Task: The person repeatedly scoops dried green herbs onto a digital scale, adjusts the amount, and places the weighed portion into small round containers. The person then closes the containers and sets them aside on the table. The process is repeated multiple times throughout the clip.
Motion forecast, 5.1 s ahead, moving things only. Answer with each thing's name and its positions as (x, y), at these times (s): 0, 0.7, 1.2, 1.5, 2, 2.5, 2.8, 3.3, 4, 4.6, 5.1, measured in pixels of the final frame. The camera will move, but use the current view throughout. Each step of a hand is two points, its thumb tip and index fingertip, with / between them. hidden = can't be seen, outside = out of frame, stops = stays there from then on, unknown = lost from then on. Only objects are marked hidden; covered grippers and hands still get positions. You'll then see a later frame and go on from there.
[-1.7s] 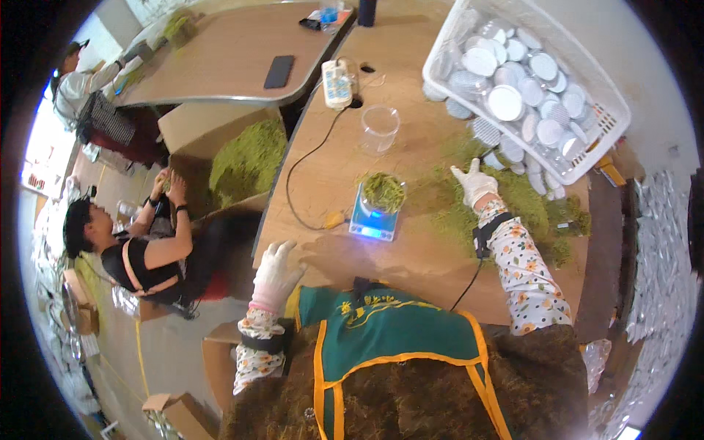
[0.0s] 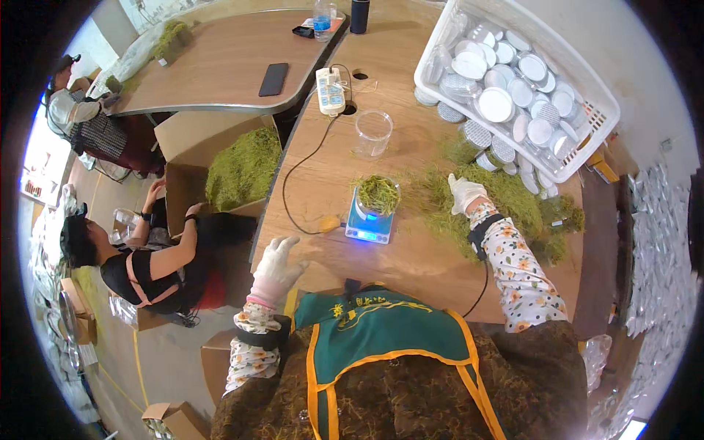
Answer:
round white jar lid: (495, 104) (495, 104) (495, 104) (495, 104) (495, 104) (495, 104) (495, 104) (495, 104) (513, 117) (422, 168) (292, 171)
tuft of dried green herbs: hidden hidden hidden (460, 181) (381, 182) hidden hidden hidden hidden hidden hidden
left hand: (305, 264)/(295, 239) (335, 246)/(329, 218) (339, 233)/(320, 196) (379, 228)/(350, 178) (393, 215)/(364, 168) (392, 217)/(365, 168) (392, 217)/(361, 167) (397, 217)/(373, 164) (342, 175)/(323, 148) (400, 167)/(411, 167) (282, 180)/(297, 177)
right hand: (455, 212)/(452, 175) (455, 208)/(461, 178) (460, 204)/(457, 186) (458, 182)/(463, 169) (392, 190)/(389, 183) (369, 196)/(372, 193) (373, 197)/(376, 196) (448, 137)/(445, 126) (519, 123)/(518, 123) (458, 172)/(441, 147) (386, 190)/(385, 168)

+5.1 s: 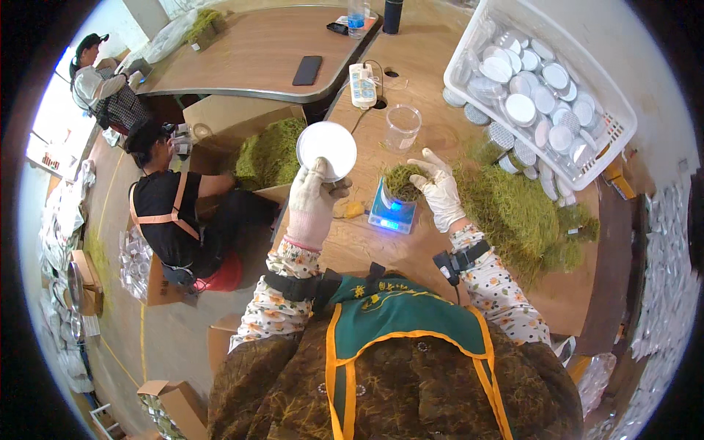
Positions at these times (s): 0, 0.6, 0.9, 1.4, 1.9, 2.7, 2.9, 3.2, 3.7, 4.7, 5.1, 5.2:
clear plastic jar of green herbs: (401, 185) (401, 185) (401, 185) (401, 185) (400, 186) (398, 179) (398, 184) (410, 191) (365, 244) hidden hidden hidden
round white jar lid: (327, 151) (335, 169) (350, 159) (453, 159) (408, 160) (411, 172) (416, 173) (431, 186) hidden hidden hidden hidden
left hand: (317, 158)/(330, 158) (327, 174)/(336, 174) (343, 165)/(356, 166) (378, 191)/(365, 170) (408, 208)/(387, 161) (392, 184)/(380, 166) (374, 169)/(408, 173) (389, 170)/(401, 162) (364, 264)/(354, 226) (280, 306)/(264, 293) (306, 249)/(303, 222) (309, 246)/(307, 219)
right hand: (412, 182)/(413, 161) (441, 166)/(441, 148) (460, 180)/(465, 154) (457, 155)/(444, 123) (395, 166)/(398, 146) (408, 180)/(394, 145) (413, 200)/(405, 150) (441, 219)/(436, 142) (368, 200)/(357, 189) (459, 224)/(456, 204) (568, 261)/(588, 247) (561, 265)/(579, 250)

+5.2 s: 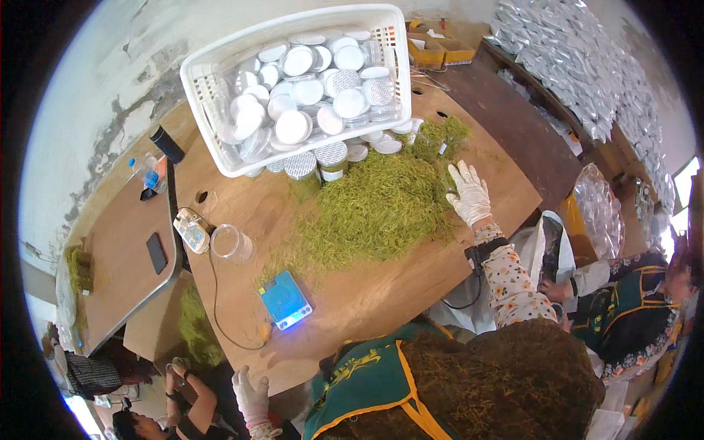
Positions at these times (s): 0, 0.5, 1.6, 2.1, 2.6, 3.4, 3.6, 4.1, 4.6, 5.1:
clear plastic jar of green herbs: (445, 178) (449, 187) (267, 287) (266, 294) (266, 294) (266, 294) (266, 294) (266, 294) (266, 294) (263, 301)
round white jar lid: (292, 126) (292, 126) (292, 126) (292, 126) (292, 126) (292, 126) (296, 130) (291, 120) (252, 338) (247, 376)
left hand: (264, 382)/(245, 368) (259, 379)/(239, 363) (277, 388)/(256, 376) (283, 381)/(263, 370) (282, 369)/(261, 356) (267, 359)/(245, 346) (269, 361)/(246, 348) (268, 363)/(247, 353) (229, 349)/(229, 333) (230, 383)/(231, 374)
right hand: (453, 195)/(455, 166) (448, 198)/(449, 178) (282, 302)/(264, 295) (298, 282)/(272, 262) (323, 257)/(300, 242) (312, 151)/(304, 127) (309, 137)/(284, 118) (289, 136)/(271, 114) (259, 353)/(208, 314) (266, 316)/(243, 303)

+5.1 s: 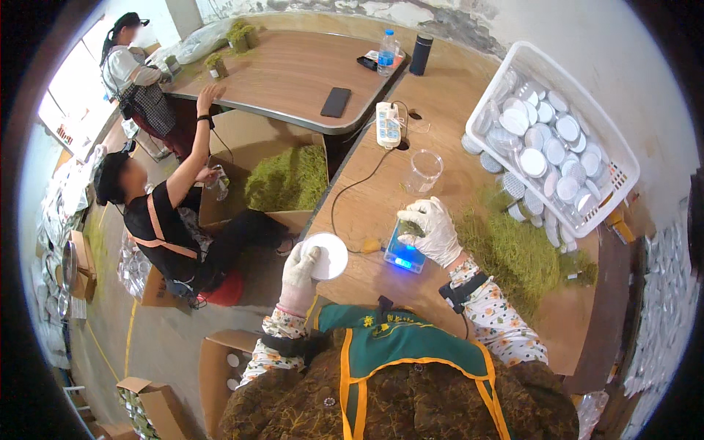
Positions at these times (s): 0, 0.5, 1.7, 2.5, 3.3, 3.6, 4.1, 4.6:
clear plastic jar of green herbs: (411, 229) (414, 229) hidden (420, 226) (420, 231) (435, 221) (464, 219) (447, 215)
round white jar lid: (323, 256) (345, 253) (406, 226) hidden (425, 228) (459, 212) (498, 220) (495, 217)
left hand: (314, 247)/(320, 241) (337, 243)/(341, 237) (396, 212)/(406, 206) (422, 254)/(399, 209) (431, 244)/(416, 205) (404, 205)/(435, 214) (436, 206)/(429, 188) (417, 201)/(426, 192)
right hand: (404, 240)/(403, 213) (418, 222)/(410, 213) (427, 210)/(423, 179) (442, 198)/(432, 193) (428, 238)/(415, 199) (447, 232)/(449, 178) (505, 251)/(493, 183) (484, 243)/(484, 168)

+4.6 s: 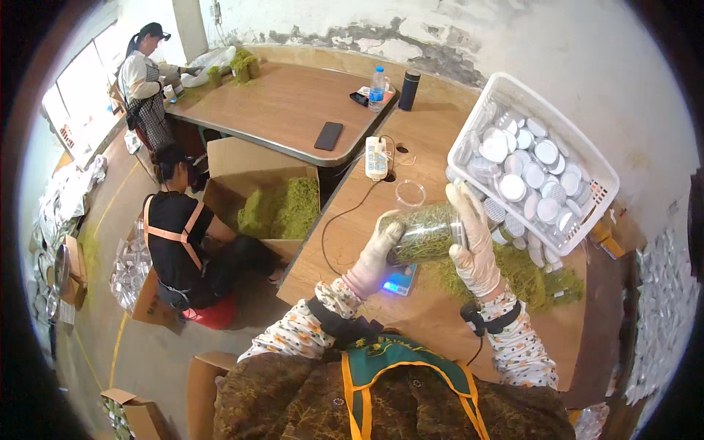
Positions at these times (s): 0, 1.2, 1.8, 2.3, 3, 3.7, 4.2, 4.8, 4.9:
clear plastic jar of green herbs: (424, 234) (350, 280) (275, 326) hidden hidden hidden hidden hidden hidden
round white jar lid: (460, 228) (372, 276) hidden hidden hidden hidden hidden hidden hidden
clear plastic jar of green herbs: (558, 284) (558, 284) (558, 284) (558, 284) (558, 284) (564, 290) (448, 260) (404, 255) (406, 256)
left hand: (396, 222)/(406, 216) (334, 236)/(364, 255) (282, 329)/(257, 312) (270, 324)/(261, 307) (329, 293)/(327, 269) (329, 298)/(326, 275) (332, 296)/(332, 272) (324, 309)/(321, 286) (328, 308)/(326, 285)
right hand: (452, 253)/(454, 189) (378, 303)/(352, 264) (324, 285)/(313, 261) (440, 272)/(443, 250) (549, 286)/(565, 272) (558, 292)/(567, 280) (460, 280)/(464, 262) (413, 274)/(411, 252) (425, 271)/(426, 247)

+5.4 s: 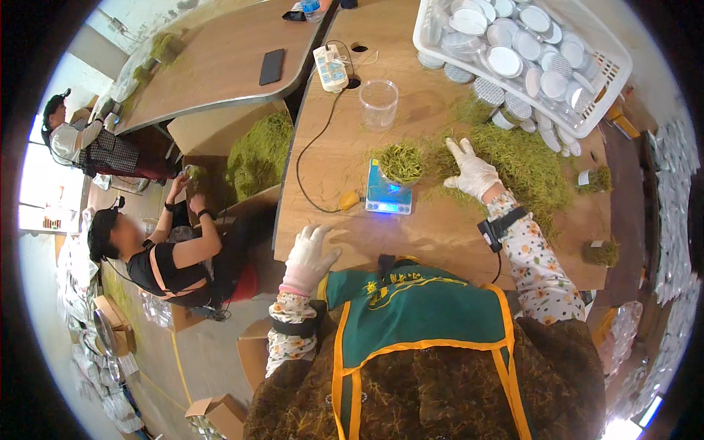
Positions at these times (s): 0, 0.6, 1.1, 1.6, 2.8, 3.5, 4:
tuft of dried green herbs: hidden (462, 164) (425, 137) (394, 154) hidden hidden hidden
small pinch of dried green herbs: hidden hidden hidden hidden (506, 155) (525, 160) (411, 140)
left hand: (339, 251)/(327, 226) (339, 250)/(328, 225) (413, 195)/(372, 152) (416, 185)/(384, 143) (356, 159)/(323, 129) (343, 185)/(319, 157) (412, 193)/(373, 146)
right hand: (451, 182)/(452, 141) (463, 171)/(460, 155) (424, 144)/(420, 132) (401, 167)/(403, 164) (510, 163)/(505, 147) (526, 164)/(524, 157) (417, 147)/(410, 134)

